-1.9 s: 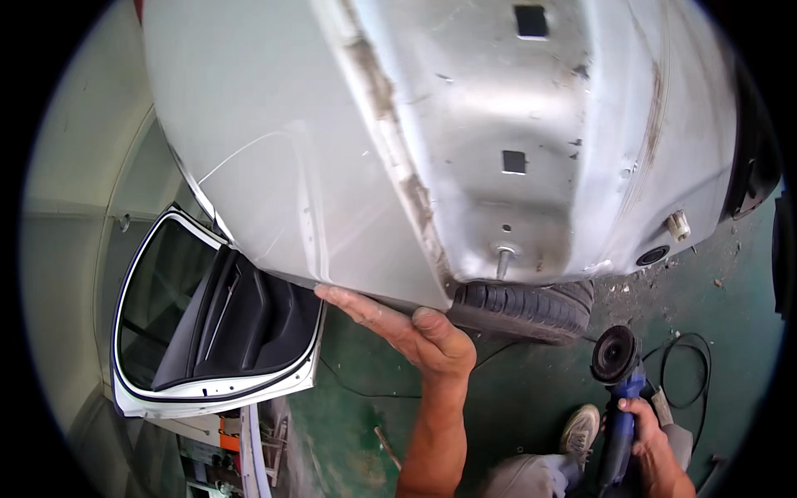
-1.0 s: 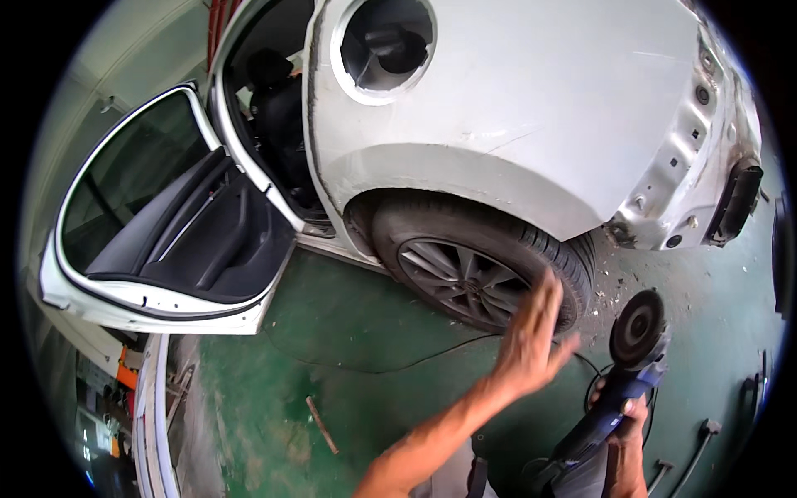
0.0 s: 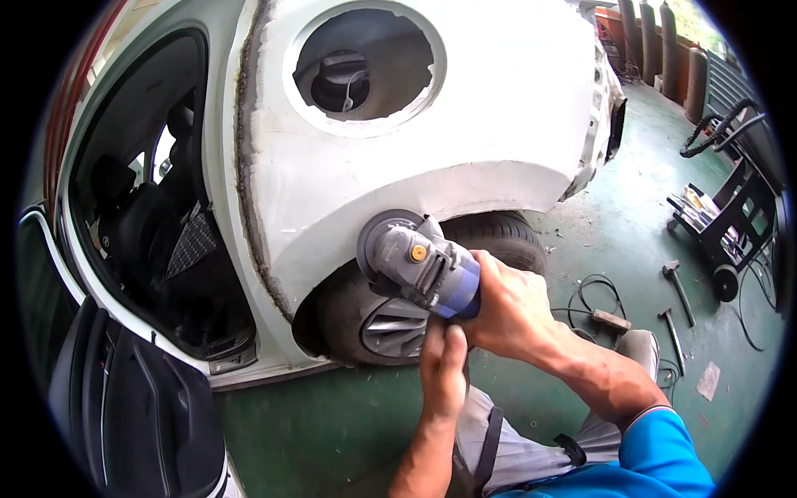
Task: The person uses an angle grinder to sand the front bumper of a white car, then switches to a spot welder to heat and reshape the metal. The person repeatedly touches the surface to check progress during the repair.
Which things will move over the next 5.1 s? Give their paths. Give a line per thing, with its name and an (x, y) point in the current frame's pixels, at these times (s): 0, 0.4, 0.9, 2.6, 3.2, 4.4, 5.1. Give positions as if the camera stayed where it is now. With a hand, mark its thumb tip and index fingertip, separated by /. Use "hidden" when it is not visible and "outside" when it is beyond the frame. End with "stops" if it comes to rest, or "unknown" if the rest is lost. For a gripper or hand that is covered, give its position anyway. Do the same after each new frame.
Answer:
blue and grey angle grinder: (436, 274) (418, 259) (419, 255) (556, 347) (595, 326) (600, 257) (589, 245)
left hand: (457, 328)/(450, 289) (445, 299)/(446, 278) (449, 298)/(442, 279) (455, 191)/(411, 156) (557, 225)/(543, 194) (635, 269)/(613, 260) (625, 252)/(609, 246)
right hand: (462, 317)/(470, 262) (453, 302)/(463, 261) (443, 299)/(466, 272) (561, 373)/(557, 343) (600, 346)/(593, 332) (609, 281)/(606, 241) (606, 273)/(601, 233)

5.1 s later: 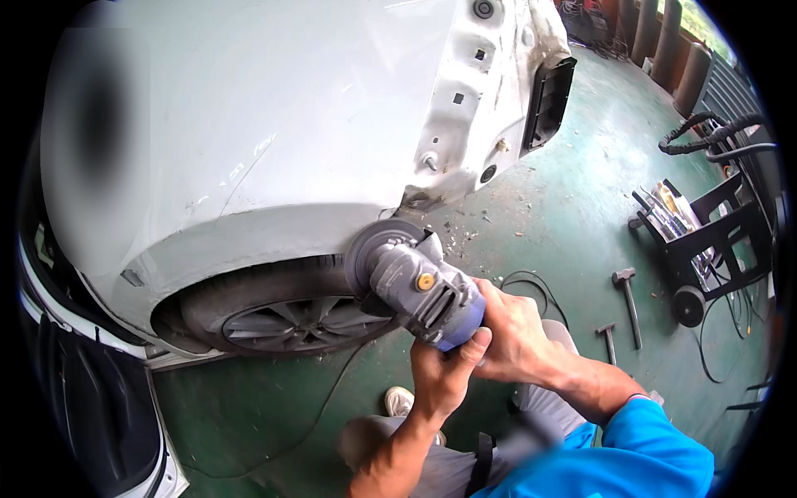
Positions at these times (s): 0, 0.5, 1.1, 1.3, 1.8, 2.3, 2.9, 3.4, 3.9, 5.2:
blue and grey angle grinder: (436, 303) (445, 293) (442, 288) (442, 284) (456, 281) (445, 283) (455, 311) (451, 287) (425, 300) (442, 291)
left hand: (486, 333)/(474, 306) (491, 328)/(479, 297) (494, 327)/(479, 293) (495, 324)/(485, 296) (496, 334)/(482, 300) (485, 334)/(470, 293) (494, 350)/(483, 319) (493, 327)/(480, 294) (475, 336)/(457, 302) (486, 335)/(466, 300)
right hand: (464, 341)/(468, 282) (468, 335)/(475, 274) (473, 332)/(479, 272) (472, 332)/(477, 272) (469, 336)/(488, 294) (464, 337)/(486, 297) (475, 356)/(491, 319) (469, 336)/(482, 284) (448, 347)/(460, 300) (454, 339)/(471, 302)

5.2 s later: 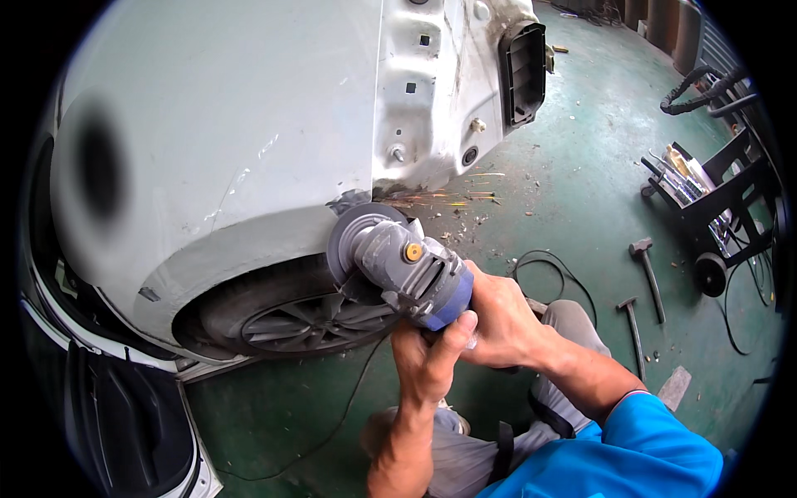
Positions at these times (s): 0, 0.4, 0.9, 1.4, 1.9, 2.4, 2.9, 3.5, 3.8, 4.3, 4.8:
blue and grey angle grinder: (425, 279) (438, 275) (403, 290) (477, 290) (517, 316) (549, 332) (553, 342) (540, 352) (534, 352) (527, 352) (464, 312)
left hand: (468, 320)/(452, 285) (474, 318)/(461, 285) (449, 326)/(431, 284) (446, 359)/(418, 323) (254, 246)/(192, 246) (313, 199)/(228, 153) (381, 254)/(330, 222) (373, 261)/(332, 226) (311, 248)/(245, 218) (371, 238)/(331, 192) (446, 384)/(442, 334)
right hand: (443, 325)/(457, 287) (447, 323)/(457, 282) (435, 329)/(442, 284) (470, 344)/(469, 297) (511, 351)/(506, 321) (544, 348)/(539, 333) (552, 362)/(544, 347) (536, 370)/(531, 349) (528, 373)/(526, 350) (520, 372)/(518, 354) (453, 357)/(470, 310)

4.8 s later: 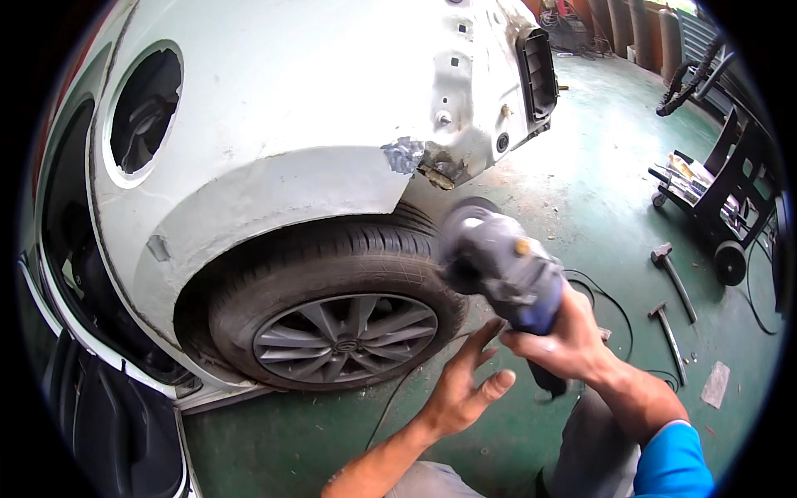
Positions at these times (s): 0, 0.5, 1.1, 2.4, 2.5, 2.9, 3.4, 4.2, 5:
blue and grey angle grinder: (521, 284) (428, 235) (450, 226) (421, 246) (427, 240) (390, 243) (404, 239) (388, 219) (439, 259)
left hand: (508, 371)/(495, 322) (461, 287)/(461, 255) (482, 278)/(476, 251) (458, 290)/(456, 260) (464, 287)/(463, 261) (434, 290)/(437, 257) (445, 290)/(446, 260) (432, 273)/(437, 241) (476, 301)/(480, 282)
right hand: (514, 337)/(526, 284) (454, 293)/(475, 252) (464, 284)/(481, 247) (453, 292)/(474, 259) (455, 290)/(477, 258) (438, 291)/(460, 261) (449, 294)/(469, 262) (440, 278)/(463, 244) (470, 304)/(486, 271)

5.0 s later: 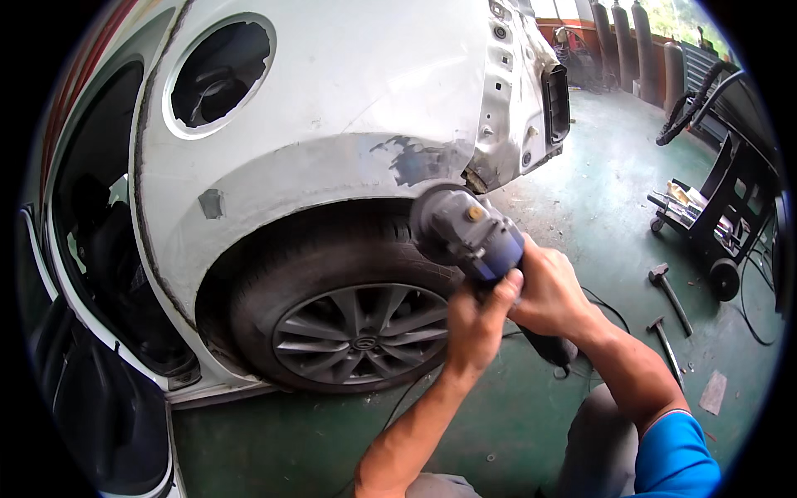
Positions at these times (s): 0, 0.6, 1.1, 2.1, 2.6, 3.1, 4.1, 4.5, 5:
blue and grey angle grinder: (481, 242) (423, 228) (378, 203) (357, 219) (461, 302) (429, 184) (500, 208) (582, 245) (593, 230)
left hand: (516, 271)/(515, 262) (458, 266)/(454, 245) (417, 240)/(420, 220) (394, 250)/(400, 230) (502, 335)/(489, 313) (472, 220)/(478, 203) (379, 240)/(352, 212) (410, 158)/(348, 107) (342, 151)/(291, 110)
right hand: (504, 283)/(517, 256) (464, 279)/(473, 239) (427, 253)/(441, 221) (402, 265)/(425, 240) (483, 341)/(494, 305) (479, 236)/(497, 212) (503, 267)/(522, 213) (573, 298)/(575, 249) (583, 281)/(583, 240)

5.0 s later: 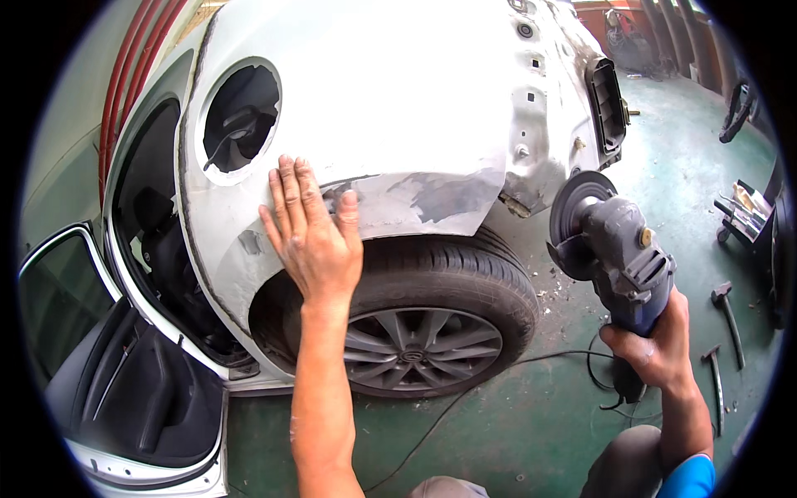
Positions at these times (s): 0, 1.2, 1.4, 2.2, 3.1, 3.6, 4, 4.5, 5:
blue and grey angle grinder: (631, 274) (423, 203) (387, 196) (620, 337) (594, 363) (512, 288) (494, 278) (490, 293) (483, 293)
left hand: (359, 194)/(304, 158) (420, 265)/(485, 247) (391, 260)/(456, 238) (606, 415)/(593, 370) (585, 450)/(594, 428) (542, 328)/(538, 300) (527, 322)/(533, 298) (512, 334)/(515, 310) (499, 338)/(505, 311)
right hand: (610, 335)/(620, 284) (465, 257)/(472, 201) (446, 248)/(456, 191) (599, 379)/(610, 341) (585, 377)/(589, 371) (533, 331)/(546, 283) (530, 330)/(539, 277) (506, 340)/(530, 311) (493, 345)/(521, 314)

